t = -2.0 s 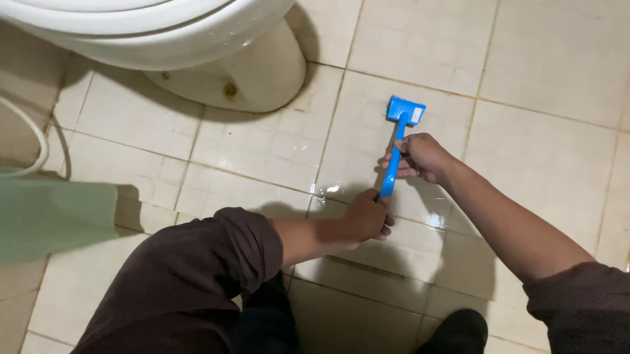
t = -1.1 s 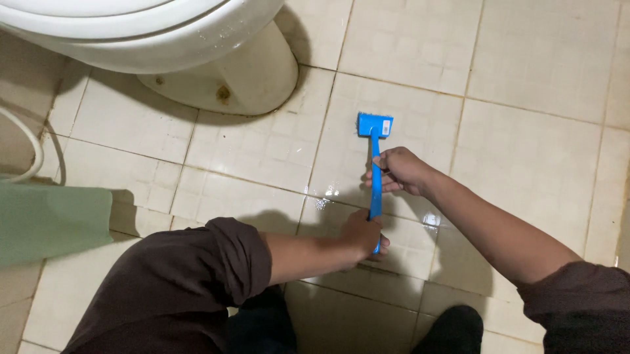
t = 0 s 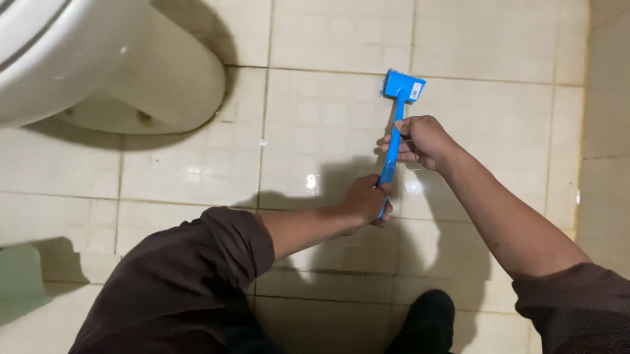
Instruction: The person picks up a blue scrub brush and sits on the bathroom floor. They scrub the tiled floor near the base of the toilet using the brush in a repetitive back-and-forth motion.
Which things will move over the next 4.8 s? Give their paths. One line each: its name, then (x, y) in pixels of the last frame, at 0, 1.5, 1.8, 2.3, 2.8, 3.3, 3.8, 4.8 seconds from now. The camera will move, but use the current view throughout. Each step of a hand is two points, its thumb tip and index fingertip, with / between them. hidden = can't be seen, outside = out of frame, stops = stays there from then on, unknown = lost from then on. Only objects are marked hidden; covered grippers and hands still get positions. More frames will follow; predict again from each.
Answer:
blue long-handled scrub brush: (397, 133) (314, 167) (314, 168) (312, 137) (302, 158) (303, 168) (288, 146) (299, 172)
left hand: (386, 184)/(391, 194) (325, 209)/(329, 216) (327, 210)/(332, 219) (324, 179)/(329, 188) (319, 201)/(323, 204) (319, 210)/(323, 218) (306, 188)/(309, 194) (321, 213)/(325, 219)
right hand: (399, 121)/(391, 129) (312, 153)/(307, 161) (310, 155)/(306, 164) (311, 125)/(305, 133) (299, 143)/(294, 151) (297, 156)/(294, 165) (284, 136)/(281, 144) (293, 162)/(292, 169)

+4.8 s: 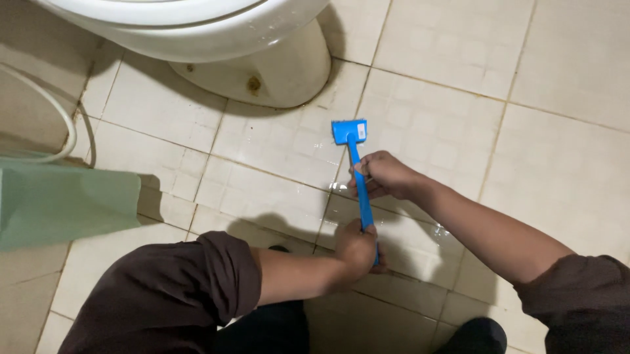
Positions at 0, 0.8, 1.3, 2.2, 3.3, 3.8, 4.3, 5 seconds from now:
blue long-handled scrub brush: (359, 178) (374, 152) (463, 186) (507, 183) (477, 198) (486, 180) (502, 170) (473, 203)
left hand: (372, 226)/(375, 233) (376, 199)/(378, 210) (448, 237)/(451, 245) (486, 237)/(487, 246) (466, 250)/(465, 255) (470, 233)/(470, 241) (476, 228)/(476, 234) (463, 253)/(462, 260)
right hand: (356, 167)/(352, 173) (373, 139)/(368, 148) (468, 168)/(455, 176) (515, 170)/(498, 170) (481, 180)/(466, 184) (493, 167)/(477, 173) (507, 159)/(495, 164) (477, 187)/(463, 192)

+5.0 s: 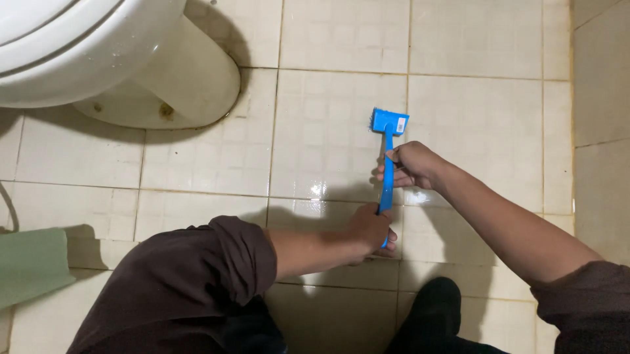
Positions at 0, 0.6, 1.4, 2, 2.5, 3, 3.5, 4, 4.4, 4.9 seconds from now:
blue long-handled scrub brush: (389, 166) (394, 143) (323, 146) (311, 145) (375, 151) (411, 172) (418, 171) (437, 152) (430, 169) (413, 190)
left hand: (389, 209)/(392, 216) (391, 187)/(394, 196) (332, 191)/(336, 193) (320, 185)/(326, 189) (378, 191)/(382, 199) (405, 218)/(409, 226) (414, 217)/(412, 227) (429, 196)/(430, 208) (422, 215)/(421, 224) (405, 238)/(407, 242)
right hand: (390, 152)/(381, 159) (397, 130)/(388, 137) (323, 134)/(318, 142) (308, 133)/(304, 142) (378, 136)/(369, 144) (414, 158)/(403, 165) (423, 159)/(414, 165) (443, 139)/(431, 145) (435, 156)/(426, 161) (417, 176)/(403, 181)

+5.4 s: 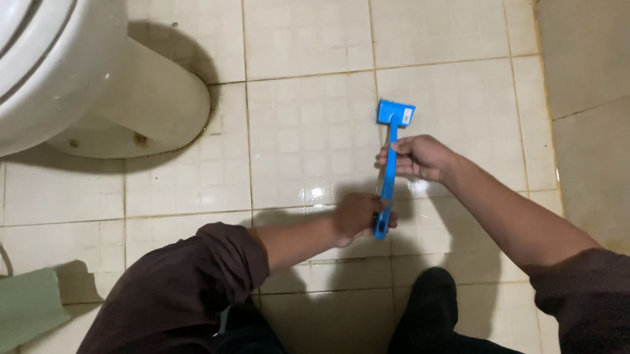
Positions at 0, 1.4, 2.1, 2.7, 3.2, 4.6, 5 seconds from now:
blue long-handled scrub brush: (392, 158) (397, 193) (423, 151) (410, 169) (385, 185) (403, 162) (397, 178)
left hand: (385, 200)/(391, 205) (394, 243)/(399, 248) (408, 197)/(414, 204) (396, 214)/(402, 222) (382, 229)/(390, 235) (397, 204)/(402, 211) (394, 219)/(400, 229)
right hand: (396, 144)/(385, 149) (397, 179)/(389, 182) (428, 139)/(415, 141) (415, 155)/(404, 156) (384, 170)/(379, 174) (407, 148)/(397, 151) (398, 163)/(390, 167)

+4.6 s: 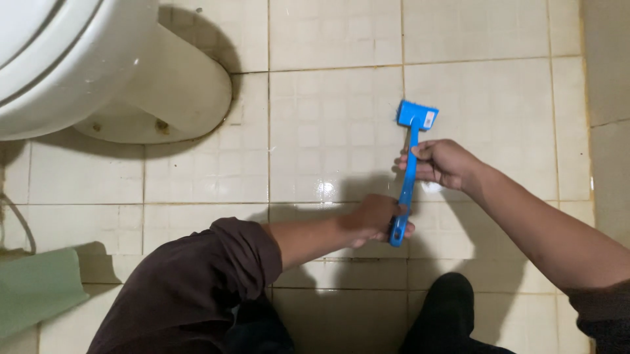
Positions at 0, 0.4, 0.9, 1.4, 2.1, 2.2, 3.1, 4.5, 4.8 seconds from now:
blue long-handled scrub brush: (411, 162) (405, 179) (426, 168) (452, 148) (402, 165) (395, 169) (407, 144) (338, 147) (318, 139)
left hand: (404, 206)/(408, 213) (399, 222)/(405, 232) (411, 212)/(416, 222) (435, 195)/(440, 205) (387, 203)/(395, 218) (383, 206)/(390, 222) (394, 184)/(403, 198) (341, 180)/(350, 191) (321, 168)/(333, 181)
right hand: (417, 148)/(406, 151) (407, 164)/(398, 167) (431, 155)/(420, 159) (459, 135)/(445, 138) (405, 150)/(395, 157) (398, 154)/(389, 160) (411, 130)/(401, 135) (337, 134)/(330, 140) (316, 127)/(311, 134)

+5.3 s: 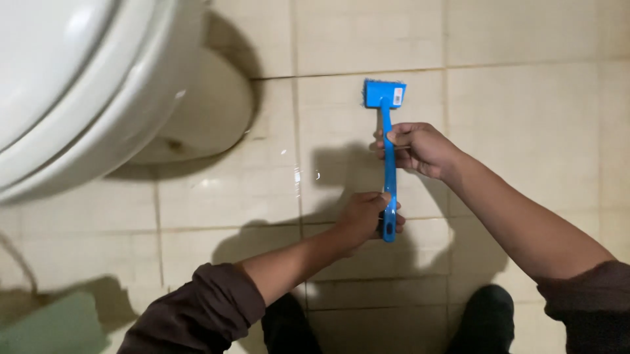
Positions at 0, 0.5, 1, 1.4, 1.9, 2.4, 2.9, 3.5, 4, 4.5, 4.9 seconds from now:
blue long-handled scrub brush: (389, 149) (477, 188) (519, 239) (498, 257) (504, 261) (499, 249) (516, 244) (492, 274) (542, 239) (528, 248) (492, 280)
left hand: (387, 196)/(398, 210) (454, 224)/(455, 242) (498, 271)/(498, 289) (482, 292)/(483, 312) (482, 309)/(485, 324) (473, 291)/(475, 307) (485, 287)/(490, 302) (469, 317)/(470, 338) (504, 280)/(507, 296) (494, 288)/(492, 304) (470, 322)/(468, 342)
right hand: (389, 135)/(379, 136) (485, 176)/(477, 175) (531, 222)/(520, 216) (510, 237)/(497, 232) (513, 236)/(498, 232) (511, 227)/(493, 223) (528, 222)/(508, 220) (500, 250)/(483, 248) (554, 217)/(534, 216) (542, 230)/(520, 228) (502, 258)/(486, 255)

